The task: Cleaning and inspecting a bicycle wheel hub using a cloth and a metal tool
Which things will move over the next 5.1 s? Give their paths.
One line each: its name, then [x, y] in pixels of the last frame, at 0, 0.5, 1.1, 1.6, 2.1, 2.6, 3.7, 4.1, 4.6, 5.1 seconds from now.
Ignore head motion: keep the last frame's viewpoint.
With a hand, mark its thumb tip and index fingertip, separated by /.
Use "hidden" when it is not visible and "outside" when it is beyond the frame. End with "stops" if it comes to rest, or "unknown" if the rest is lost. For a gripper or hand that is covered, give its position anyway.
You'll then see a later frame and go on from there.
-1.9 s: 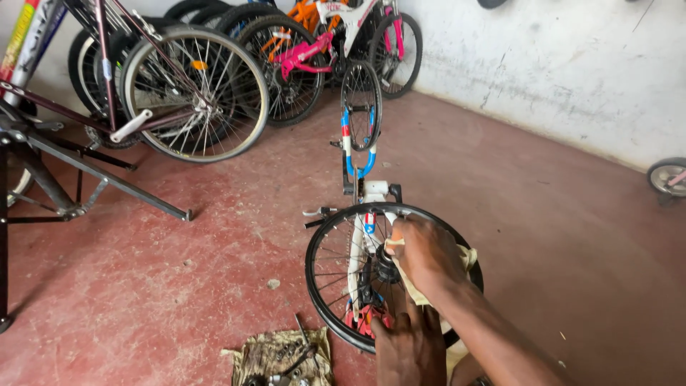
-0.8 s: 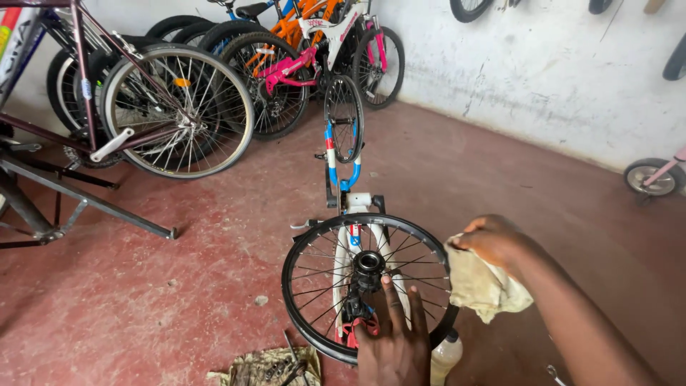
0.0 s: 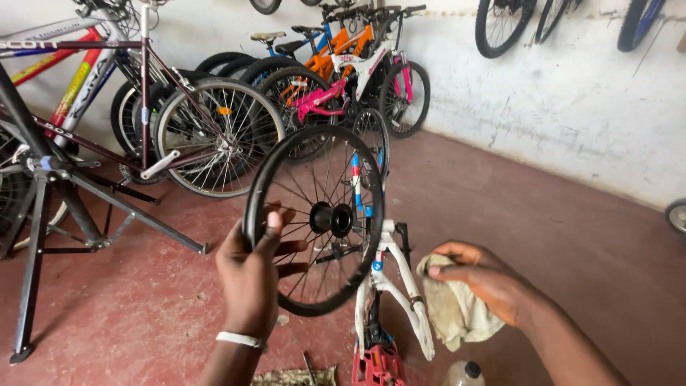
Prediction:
small black spoked bicycle wheel: [320, 219] [376, 251] [391, 245] [396, 248] [393, 249] [393, 246] [396, 247] [400, 249] [378, 249] [382, 252]
stained pale yellow wiping cloth: [458, 306] [417, 287] [402, 312] [456, 297] [417, 288] [416, 289] [428, 294] [431, 310] [423, 285] [428, 295]
left hand: [277, 218]/[277, 208] [319, 231]/[330, 228] [361, 254]/[364, 237] [358, 250]/[357, 235] [360, 250]/[360, 235] [366, 246]/[366, 236] [378, 254]/[378, 252] [378, 257]/[377, 242] [326, 241]/[331, 231] [322, 238]/[334, 235]
right hand: [436, 275]/[427, 264] [401, 255]/[406, 237] [401, 267]/[398, 277] [449, 261]/[441, 257] [429, 276]/[442, 224] [430, 278]/[418, 222] [423, 269]/[415, 227] [434, 272]/[414, 236] [427, 264]/[425, 249] [441, 244]/[442, 246]

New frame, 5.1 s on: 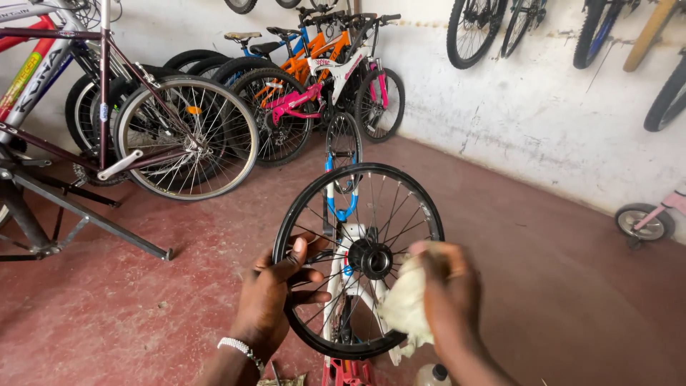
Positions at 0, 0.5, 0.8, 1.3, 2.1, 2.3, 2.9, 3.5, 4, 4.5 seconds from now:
small black spoked bicycle wheel: [361, 259] [354, 257] [352, 254] [358, 244] [352, 278] [357, 286] [366, 271] [370, 231] [371, 282] [372, 300]
stained pale yellow wiping cloth: [407, 303] [379, 315] [365, 311] [387, 285] [449, 296] [455, 301] [460, 323] [453, 294] [439, 274] [439, 272]
left hand: [301, 245]/[313, 242] [305, 242]/[313, 250] [318, 248]/[321, 235] [315, 245]/[323, 236] [279, 266]/[300, 264] [284, 270]/[305, 272] [295, 263]/[306, 254] [294, 259]/[297, 240] [293, 279]/[308, 254] [296, 298]/[319, 281]
right hand: [420, 252]/[422, 253] [361, 288]/[382, 258] [376, 284]/[376, 259] [407, 286]/[384, 249] [454, 252]/[435, 268] [460, 267]/[447, 281] [443, 283]/[435, 287] [446, 258]/[439, 253] [438, 270]/[435, 238] [435, 292]/[429, 259]

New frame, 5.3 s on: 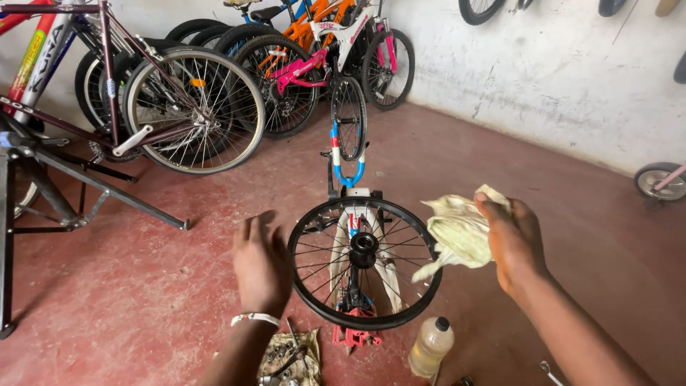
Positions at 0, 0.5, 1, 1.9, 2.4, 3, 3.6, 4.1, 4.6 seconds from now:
stained pale yellow wiping cloth: [461, 231] [377, 305] [412, 317] [348, 330] [332, 298] [380, 247] [417, 263] [359, 299] [389, 262]
left hand: [278, 228]/[275, 213] [367, 271]/[380, 274] [282, 251]/[300, 266] [289, 239]/[385, 254] [262, 226]/[349, 208] [351, 235]/[388, 228] [276, 234]/[365, 225] [296, 237]/[352, 214] [302, 232]/[363, 230]
right hand: [480, 195]/[487, 203] [386, 270]/[369, 283] [423, 234]/[406, 245] [335, 235]/[338, 269] [337, 204]/[340, 216] [393, 216]/[383, 234] [398, 185]/[378, 223] [373, 242]/[363, 267] [424, 188]/[386, 222]

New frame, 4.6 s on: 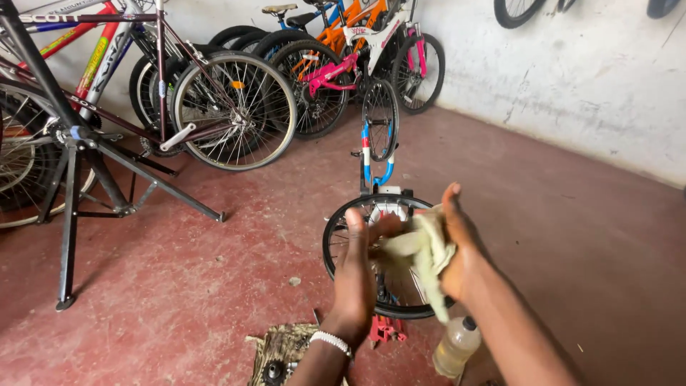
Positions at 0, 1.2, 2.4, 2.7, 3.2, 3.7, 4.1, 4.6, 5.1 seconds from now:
stained pale yellow wiping cloth: [423, 255] [446, 267] [383, 256] [391, 265] [369, 242] [361, 236] [374, 239] [371, 241] [354, 240]
left hand: [348, 219]/[400, 223] [368, 218]/[374, 225] [353, 233]/[368, 229] [359, 233]/[381, 241] [329, 213]/[328, 234] [310, 206]/[335, 234] [328, 203]/[340, 229] [351, 207]/[347, 217] [314, 212]/[336, 209]
right hand: [461, 185]/[421, 217] [459, 200]/[409, 200] [378, 287]/[391, 253] [395, 298]/[390, 296] [352, 316]/[340, 268] [369, 231]/[422, 202] [361, 249]/[396, 207] [372, 269]/[363, 222] [393, 225]/[382, 198]

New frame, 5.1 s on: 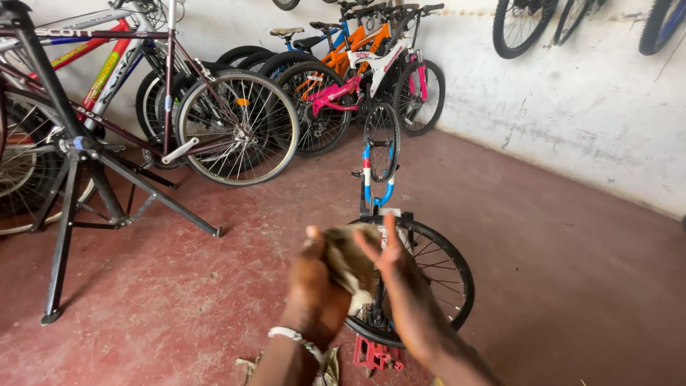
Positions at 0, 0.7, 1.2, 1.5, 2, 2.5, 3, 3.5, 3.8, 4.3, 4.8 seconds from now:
stained pale yellow wiping cloth: [352, 263] [356, 269] [355, 264] [389, 278] [358, 255] [359, 284] [379, 279] [362, 279] [361, 264] [362, 271] [405, 286]
left hand: [312, 233]/[335, 231] [336, 221]/[326, 246] [317, 230]/[342, 241] [317, 242]/[342, 249] [316, 236]/[342, 236] [319, 229]/[347, 242] [340, 232]/[363, 238] [329, 245]/[362, 246] [345, 242]/[345, 246] [316, 224]/[344, 238] [326, 226]/[351, 212]
right hand: [393, 252]/[382, 221] [414, 239]/[346, 231] [417, 233]/[403, 200] [341, 272]/[347, 224] [404, 240]/[363, 222] [428, 228]/[391, 245] [463, 213]/[418, 196] [411, 227]/[376, 202] [443, 226]/[387, 218] [431, 228]/[395, 218] [419, 255]/[415, 257]

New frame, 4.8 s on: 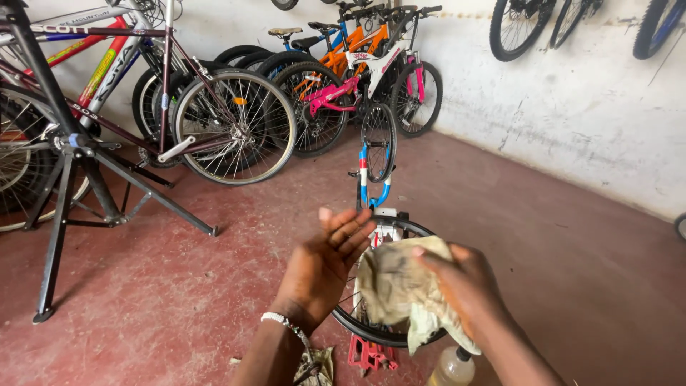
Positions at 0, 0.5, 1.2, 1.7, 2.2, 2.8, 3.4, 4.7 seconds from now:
stained pale yellow wiping cloth: [407, 287] [378, 252] [397, 263] [422, 253] [386, 270] [441, 262] [390, 282] outside
left hand: [330, 226]/[354, 213] [315, 226]/[381, 211] [368, 232]/[420, 244] [325, 227]/[407, 235] [398, 268]/[382, 245] [434, 274]/[381, 219] [399, 313]/[409, 298] outside
right hand: [422, 257]/[417, 259] [364, 263]/[376, 235] [413, 229]/[398, 243] [432, 220]/[411, 238] [384, 258]/[385, 246] [446, 212]/[421, 238] [405, 247]/[391, 259] outside

